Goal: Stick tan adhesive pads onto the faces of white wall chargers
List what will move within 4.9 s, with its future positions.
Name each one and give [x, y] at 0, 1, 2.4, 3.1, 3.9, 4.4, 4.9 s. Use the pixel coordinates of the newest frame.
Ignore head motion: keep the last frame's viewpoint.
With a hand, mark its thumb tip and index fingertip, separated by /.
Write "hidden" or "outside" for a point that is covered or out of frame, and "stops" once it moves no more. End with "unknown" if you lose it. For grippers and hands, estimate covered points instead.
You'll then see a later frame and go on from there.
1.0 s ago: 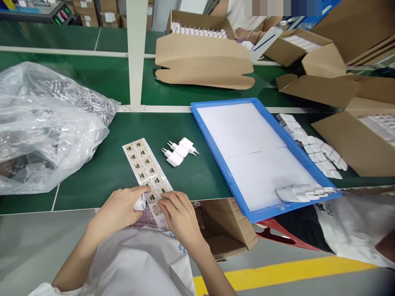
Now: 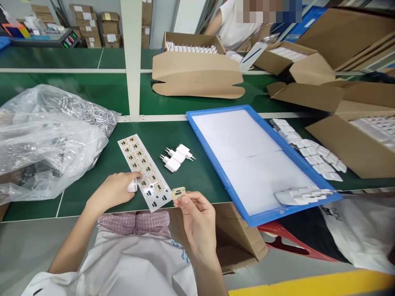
white wall charger: [133, 185] [125, 210] [128, 216] [136, 210] [137, 212] [146, 200] [153, 191]
tan adhesive pad: [178, 193] [163, 216] [160, 223] [164, 218] [164, 219] [196, 205] [190, 203]
left hand: [128, 188]/[142, 177] [147, 218]/[149, 197] [152, 213]/[151, 217] [156, 206]/[155, 212] [156, 207]/[158, 214] unknown
right hand: [181, 194]/[183, 198] [169, 212]/[177, 225] [165, 218]/[175, 227] [170, 213]/[177, 222] [171, 215]/[179, 222] [204, 209]/[209, 212] [202, 208]/[202, 213]

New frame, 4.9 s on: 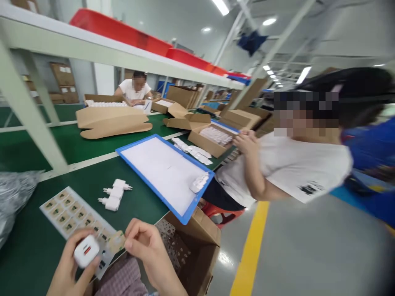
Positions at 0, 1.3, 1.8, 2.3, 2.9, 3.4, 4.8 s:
white wall charger: [86, 251] [95, 264] [89, 256] [86, 258] [88, 257] [90, 257] [93, 255]
tan adhesive pad: [116, 242] [125, 233] [100, 264] [95, 260] [96, 258] [97, 259] [98, 256]
left hand: [96, 241]/[91, 229] [92, 258]/[110, 229] [79, 279]/[99, 236] [80, 272]/[98, 242] [83, 270]/[99, 241] [86, 269]/[101, 241] [90, 263]/[104, 240]
right hand: [122, 241]/[131, 245] [129, 232]/[131, 246] [106, 260]/[109, 273] [102, 258]/[105, 271] [101, 255]/[104, 269] [102, 256]/[107, 272] [106, 253]/[109, 268]

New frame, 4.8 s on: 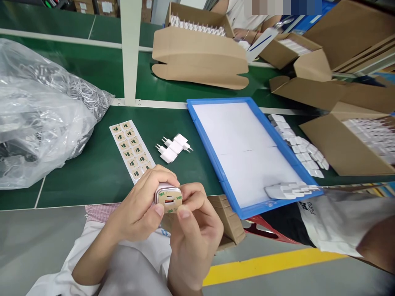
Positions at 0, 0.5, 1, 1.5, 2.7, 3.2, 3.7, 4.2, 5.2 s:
white wall charger: [167, 196] [168, 195] [166, 195] [152, 196] [152, 196] [156, 200] [267, 193] [288, 187] [290, 186]
tan adhesive pad: [170, 199] [169, 198] [167, 196] [152, 198] [152, 199] [157, 202] hidden hidden hidden
white backing sheet of tan pads: [134, 154] [134, 154] [134, 154] [134, 154] [134, 154] [134, 154] [134, 154] [134, 154] [138, 161]
left hand: [168, 204]/[178, 188] [170, 204]/[178, 186] [166, 203]/[176, 184] [133, 200]/[155, 183] [141, 222]/[160, 183] [152, 184]/[165, 199] [156, 180]/[171, 177] [127, 165]/[141, 166] [135, 177]/[137, 161]
right hand: [179, 202]/[176, 214] [176, 198]/[176, 212] [173, 196]/[178, 203] [145, 196]/[152, 181] [165, 179]/[164, 197] [179, 188]/[163, 192] [259, 190]/[263, 186] [282, 187]/[294, 184] [177, 161]/[184, 147]

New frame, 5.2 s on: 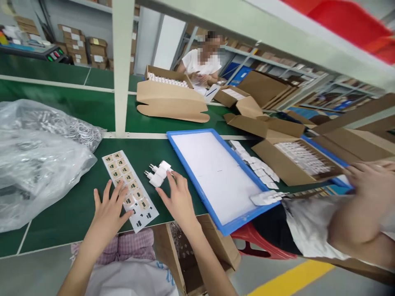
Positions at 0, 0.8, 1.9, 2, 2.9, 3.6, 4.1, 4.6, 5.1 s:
white wall charger: [156, 180] [103, 210] [123, 218] [124, 218] [126, 208] [133, 209] [136, 219] [126, 236] [104, 260]
tan adhesive pad: hidden [134, 222] [134, 234] [134, 233] [142, 222] [153, 210] [145, 218] [147, 230] [131, 244]
white backing sheet of tan pads: [130, 189] [118, 184] stops
left hand: [127, 205]/[129, 188] [116, 204]/[112, 202] [122, 223]/[129, 214] [121, 224]/[129, 213] [125, 211]/[130, 206] [143, 225]/[138, 196] [142, 239]/[146, 207] [144, 228]/[143, 217] [119, 241]/[124, 236]
right hand: [165, 187]/[169, 174] [135, 210]/[137, 193] [144, 230]/[139, 225] [143, 229]/[139, 223] [146, 229]/[143, 232] [162, 208]/[161, 224] [152, 219]/[154, 235] [148, 219]/[146, 235] [140, 243]/[145, 256]

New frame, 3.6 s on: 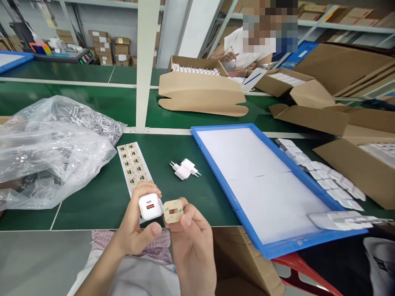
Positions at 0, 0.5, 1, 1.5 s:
white wall charger: [150, 206] [154, 218] [143, 235] [120, 256]
tan adhesive pad: [173, 211] [163, 219] [165, 233] [147, 244]
left hand: [161, 226]/[156, 194] [159, 242]/[166, 207] [162, 230]/[162, 217] [135, 237]/[139, 234]
right hand: [184, 211]/[182, 229] [172, 221]/[174, 239] [167, 221]/[164, 238] [157, 244]/[162, 260]

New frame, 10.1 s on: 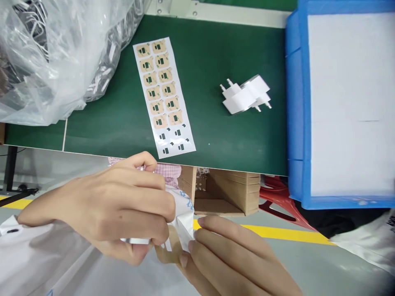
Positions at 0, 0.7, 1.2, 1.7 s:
white wall charger: [139, 240] [133, 243] [132, 246] [132, 240]
tan adhesive pad: [169, 246] [161, 249] [161, 249] [157, 245]
left hand: [150, 222]/[149, 237] [149, 223]/[158, 241] [149, 228]/[140, 242] [145, 218]/[138, 236]

